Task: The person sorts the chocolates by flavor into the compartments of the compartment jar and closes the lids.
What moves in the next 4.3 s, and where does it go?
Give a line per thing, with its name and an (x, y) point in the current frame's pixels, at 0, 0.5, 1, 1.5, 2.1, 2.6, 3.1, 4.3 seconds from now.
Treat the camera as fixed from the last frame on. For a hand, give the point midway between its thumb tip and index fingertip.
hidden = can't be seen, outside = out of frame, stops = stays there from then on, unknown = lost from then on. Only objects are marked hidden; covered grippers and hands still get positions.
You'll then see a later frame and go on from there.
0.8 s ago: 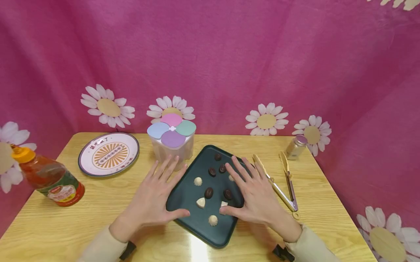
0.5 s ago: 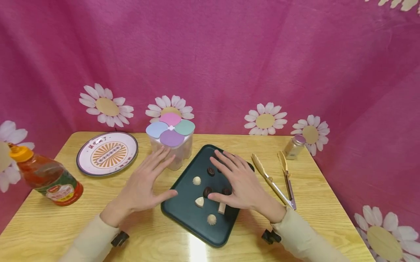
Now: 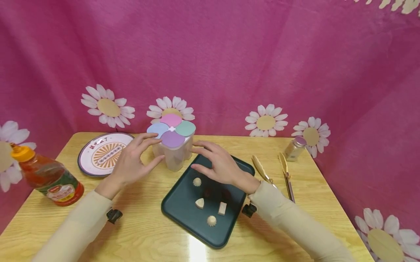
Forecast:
purple jar lid: (172, 139) (172, 139) (172, 139) (172, 140) (171, 134) (172, 127) stops
left hand: (167, 149) (167, 143) (171, 142) (173, 141) (170, 137) (171, 128) stops
right hand: (195, 158) (185, 145) (181, 143) (182, 142) (183, 136) (184, 126) (187, 124) (273, 163)

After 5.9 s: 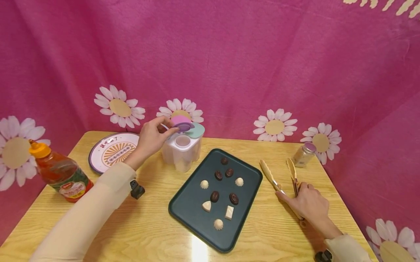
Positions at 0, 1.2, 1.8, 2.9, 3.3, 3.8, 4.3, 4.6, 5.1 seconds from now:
yellow-tipped metal tongs: (287, 188) (282, 172) (263, 180) (256, 178) (250, 167) (229, 152) (213, 147) (214, 147) (238, 153)
dark oval chocolate: (229, 172) (229, 172) (229, 172) (229, 170) (222, 155) (197, 140) (185, 137) (184, 162) (184, 162)
right hand: (288, 192) (288, 174) (271, 183) (262, 182) (258, 170) (239, 156) (225, 151) (224, 150) (248, 156)

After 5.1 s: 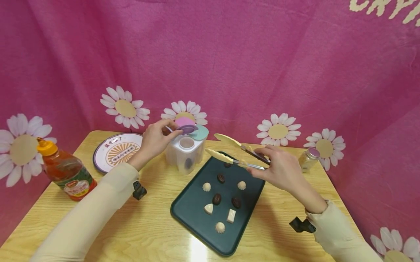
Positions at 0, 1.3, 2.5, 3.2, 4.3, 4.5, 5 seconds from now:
yellow-tipped metal tongs: (243, 156) (253, 172) (250, 161) (225, 149) (243, 158) (250, 167) (249, 180)
dark oval chocolate: (227, 164) (227, 163) (219, 150) (193, 139) hidden hidden hidden
right hand: (252, 160) (260, 174) (258, 164) (235, 153) (251, 161) (257, 169) (257, 182)

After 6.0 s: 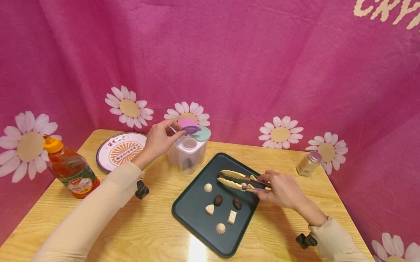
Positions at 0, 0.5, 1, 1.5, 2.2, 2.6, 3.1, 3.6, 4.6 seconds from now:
yellow-tipped metal tongs: (250, 183) (246, 164) (231, 150) (225, 148) (242, 165) (252, 183) (251, 196) (249, 200) (252, 178)
dark oval chocolate: (221, 175) (215, 154) (198, 140) (192, 140) hidden hidden hidden hidden hidden
dark oval chocolate: (218, 200) (218, 200) (218, 200) (218, 200) (218, 200) (218, 200) (218, 200) (218, 198) (218, 172)
right hand: (257, 185) (255, 168) (241, 154) (234, 152) (252, 168) (260, 185) (259, 197) (258, 200) (260, 180)

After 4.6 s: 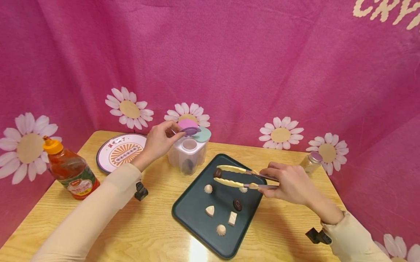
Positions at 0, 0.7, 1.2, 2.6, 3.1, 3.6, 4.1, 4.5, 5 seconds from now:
yellow-tipped metal tongs: (252, 179) (233, 150) (225, 146) (272, 189) (274, 206) (272, 210) (271, 210) (270, 204) (259, 173)
dark oval chocolate: (218, 173) (198, 144) (191, 141) hidden hidden hidden hidden hidden hidden
dark oval chocolate: (238, 205) (238, 205) (238, 205) (238, 205) (238, 205) (237, 204) (236, 201) (235, 193) (221, 162)
right hand: (260, 181) (242, 152) (234, 149) (282, 191) (283, 209) (281, 213) (279, 212) (279, 207) (269, 177)

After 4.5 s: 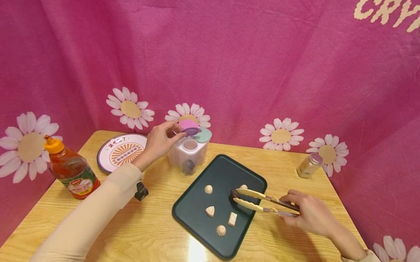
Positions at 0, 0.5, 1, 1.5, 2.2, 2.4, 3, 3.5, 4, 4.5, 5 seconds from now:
yellow-tipped metal tongs: (270, 205) (259, 174) (234, 153) (226, 148) (242, 161) (249, 168) (279, 180) (298, 190) (305, 200) (303, 205) (303, 206)
dark oval chocolate: (235, 194) (222, 163) (199, 145) (192, 141) hidden hidden hidden hidden hidden hidden hidden
right hand: (279, 208) (269, 177) (245, 156) (236, 151) (252, 163) (258, 169) (284, 182) (301, 193) (310, 203) (308, 209) (302, 195)

